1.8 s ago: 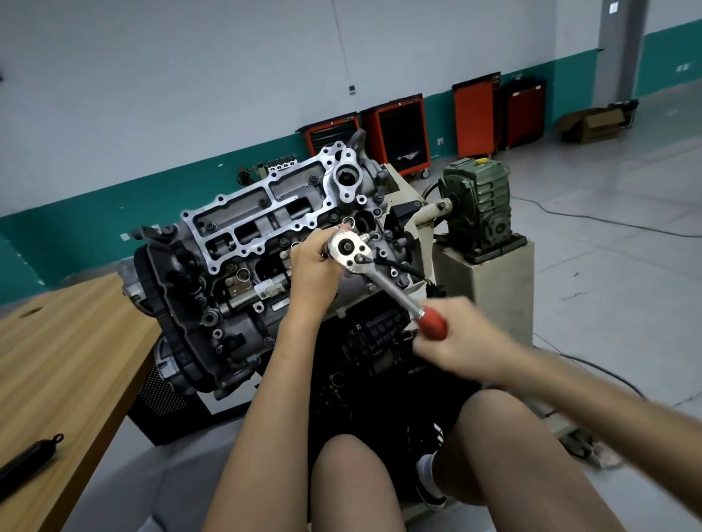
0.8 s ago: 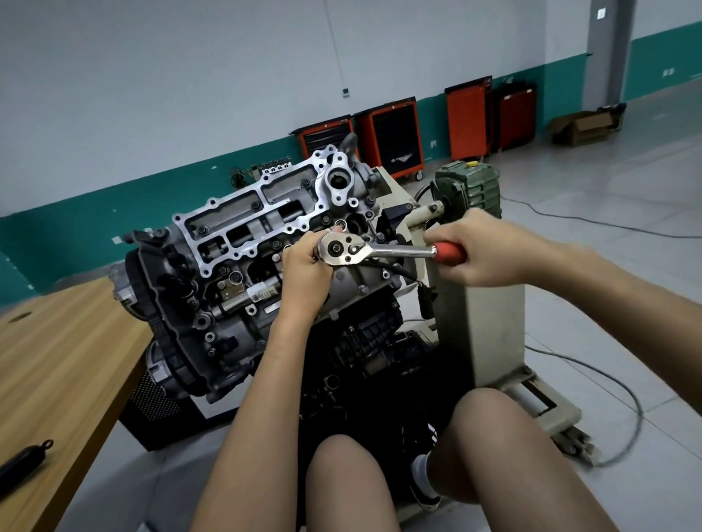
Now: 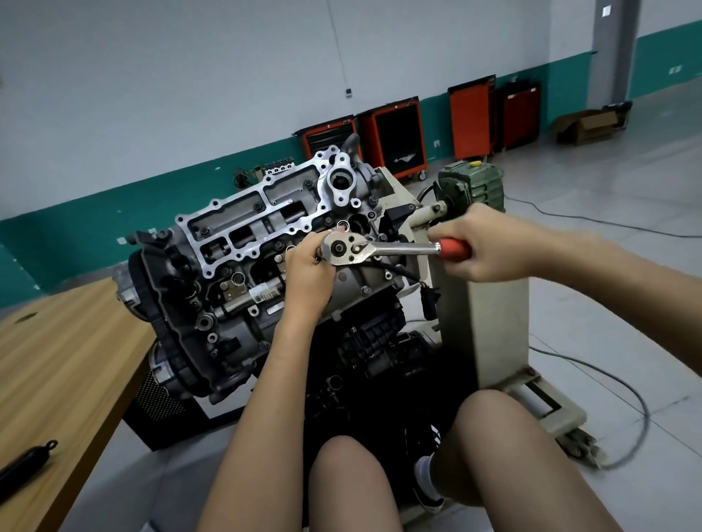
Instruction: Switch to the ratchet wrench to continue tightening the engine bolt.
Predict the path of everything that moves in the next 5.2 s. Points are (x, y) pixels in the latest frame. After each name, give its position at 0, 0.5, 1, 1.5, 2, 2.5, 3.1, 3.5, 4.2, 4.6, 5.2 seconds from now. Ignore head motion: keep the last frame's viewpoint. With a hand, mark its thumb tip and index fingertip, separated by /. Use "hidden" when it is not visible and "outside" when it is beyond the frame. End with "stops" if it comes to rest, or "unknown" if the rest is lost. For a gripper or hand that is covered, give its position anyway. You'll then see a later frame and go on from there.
red-handled ratchet wrench with extension: (401, 249) (356, 318) (384, 298) (399, 250) (350, 326) (407, 286) (541, 261) (453, 262) (467, 218) (426, 276) (466, 246)
left hand: (336, 239)/(343, 254) (340, 233)/(345, 262) (337, 231)/(338, 264) (337, 241)/(343, 257) (335, 227)/(346, 256) (344, 221)/(353, 237) (441, 171)/(449, 206) (398, 202)/(407, 222) (415, 209)/(399, 229) (429, 208)/(416, 231) (418, 216)/(412, 237)
right hand: (444, 268)/(447, 268) (353, 385)/(373, 386) (395, 350)/(409, 349) (447, 262)/(452, 260) (331, 381)/(362, 394) (400, 325)/(434, 343) (528, 309)/(564, 341) (454, 305)/(483, 321) (496, 242)/(512, 245) (398, 333)/(423, 344) (472, 288)/(495, 293)

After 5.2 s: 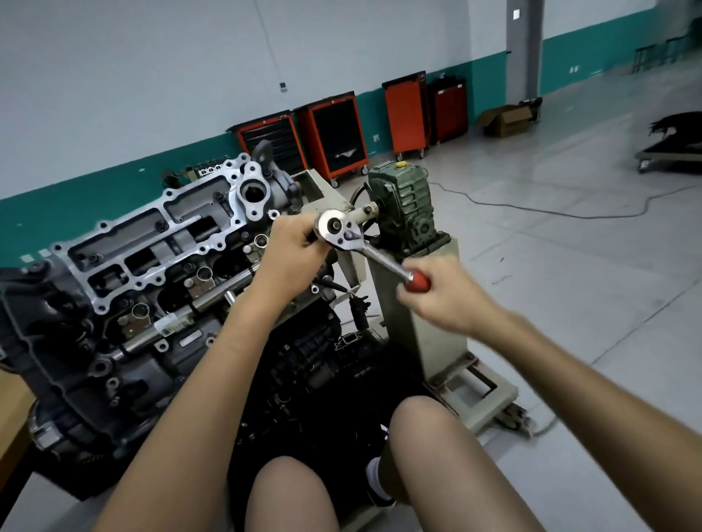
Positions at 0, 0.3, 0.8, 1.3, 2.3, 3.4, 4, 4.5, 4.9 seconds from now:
red-handled ratchet wrench with extension: (382, 259) (338, 300) (382, 270) (392, 252) (382, 271) (336, 304) (350, 297) (394, 240) (334, 304)
right hand: (392, 300)/(411, 306) (306, 369)/(327, 375) (387, 312)/(403, 316) (416, 279)/(427, 279) (393, 308)/(408, 310) (321, 369)/(339, 369) (321, 363)/(342, 367) (423, 257)/(430, 259) (292, 378)/(313, 382)

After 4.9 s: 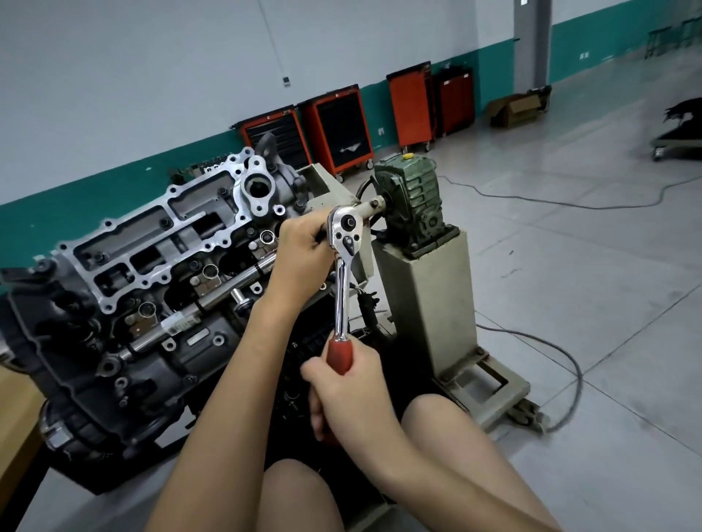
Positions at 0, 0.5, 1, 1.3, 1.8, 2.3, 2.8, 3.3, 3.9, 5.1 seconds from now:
red-handled ratchet wrench with extension: (342, 301) (398, 255) (393, 263) (395, 251) (395, 259) (341, 299) (400, 248) (378, 286) (337, 304) (406, 228)
left hand: (336, 224)/(336, 242) (335, 225)/(338, 242) (337, 228)/(333, 247) (335, 228)/(335, 246) (329, 229)/(333, 243) (333, 226)/(334, 241) (329, 231)/(334, 242) (333, 228)/(326, 250) stops
right hand: (301, 378)/(323, 381) (409, 297)/(421, 297) (415, 307)/(424, 304) (410, 292)/(422, 290) (420, 296)/(426, 298) (305, 376)/(323, 378) (428, 272)/(435, 269) (387, 336)/(402, 334) (308, 379)/(326, 379) (437, 250)/(443, 248)

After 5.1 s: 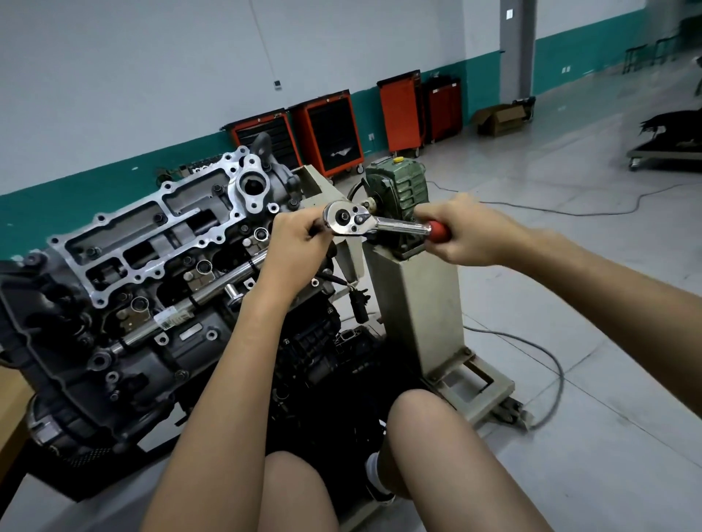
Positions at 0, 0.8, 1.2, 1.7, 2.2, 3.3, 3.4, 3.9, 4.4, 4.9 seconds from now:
red-handled ratchet wrench with extension: (397, 226) (396, 229) (334, 298) (390, 250) (373, 278) (388, 244) (381, 267) (393, 243) (336, 300) (389, 243)
right hand: (426, 248)/(432, 245) (420, 248)/(432, 245) (306, 371)/(324, 370) (416, 276)/(424, 273) (388, 320)/(400, 320) (417, 266)/(426, 263) (386, 314)/(401, 315) (420, 266)/(429, 264) (314, 367)/(335, 369) (414, 262)/(424, 258)

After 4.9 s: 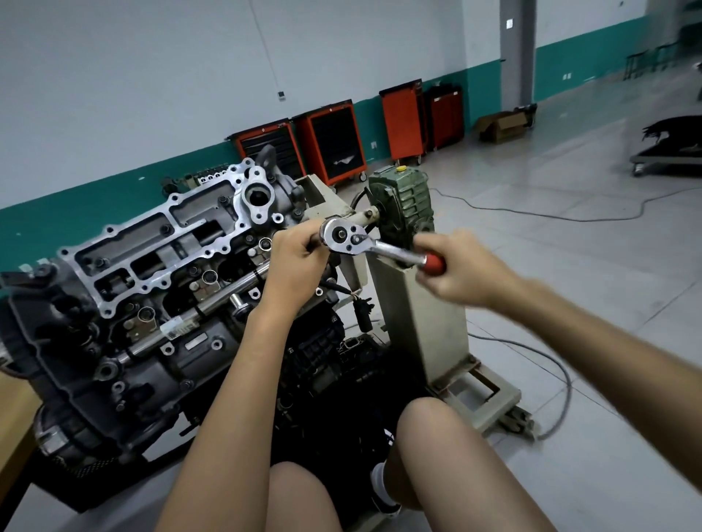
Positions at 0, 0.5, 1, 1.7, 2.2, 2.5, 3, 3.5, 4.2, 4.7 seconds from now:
red-handled ratchet wrench with extension: (393, 252) (369, 293) (369, 297) (388, 268) (398, 259) (388, 269) (396, 259) (347, 308) (367, 300) (402, 248)
right hand: (418, 271)/(428, 267) (381, 337)/(394, 339) (365, 352)/(385, 355) (398, 311)/(410, 310) (425, 288)/(431, 287) (401, 306)/(413, 307) (425, 283)/(431, 282) (323, 373)/(342, 378) (365, 351)/(384, 353) (426, 267)/(432, 265)

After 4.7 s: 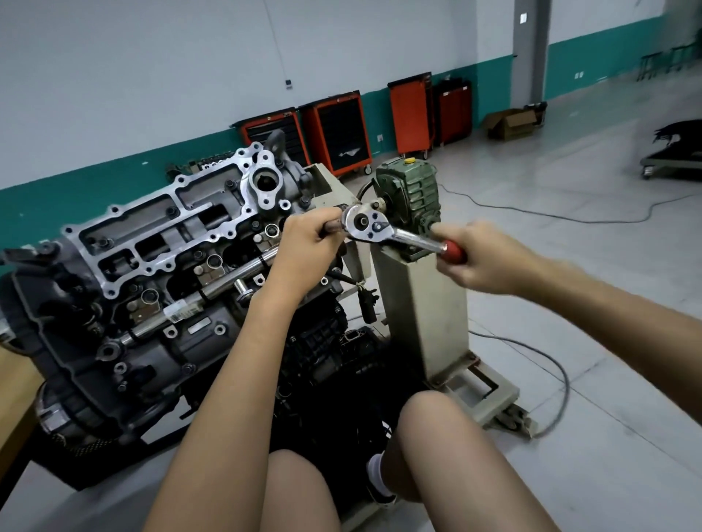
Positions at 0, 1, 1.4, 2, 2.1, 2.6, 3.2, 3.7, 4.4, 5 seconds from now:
red-handled ratchet wrench with extension: (411, 239) (406, 245) (359, 297) (370, 296) (340, 301) (402, 238) (404, 255) (343, 303) (365, 300) (402, 245)
right hand: (435, 259)/(442, 257) (425, 278)/(435, 274) (353, 355)/(369, 357) (344, 356)/(361, 359) (298, 375)/(313, 378) (427, 264)/(438, 259) (434, 277)/(439, 273) (310, 379)/(325, 379) (338, 365)/(356, 367) (420, 279)/(435, 275)

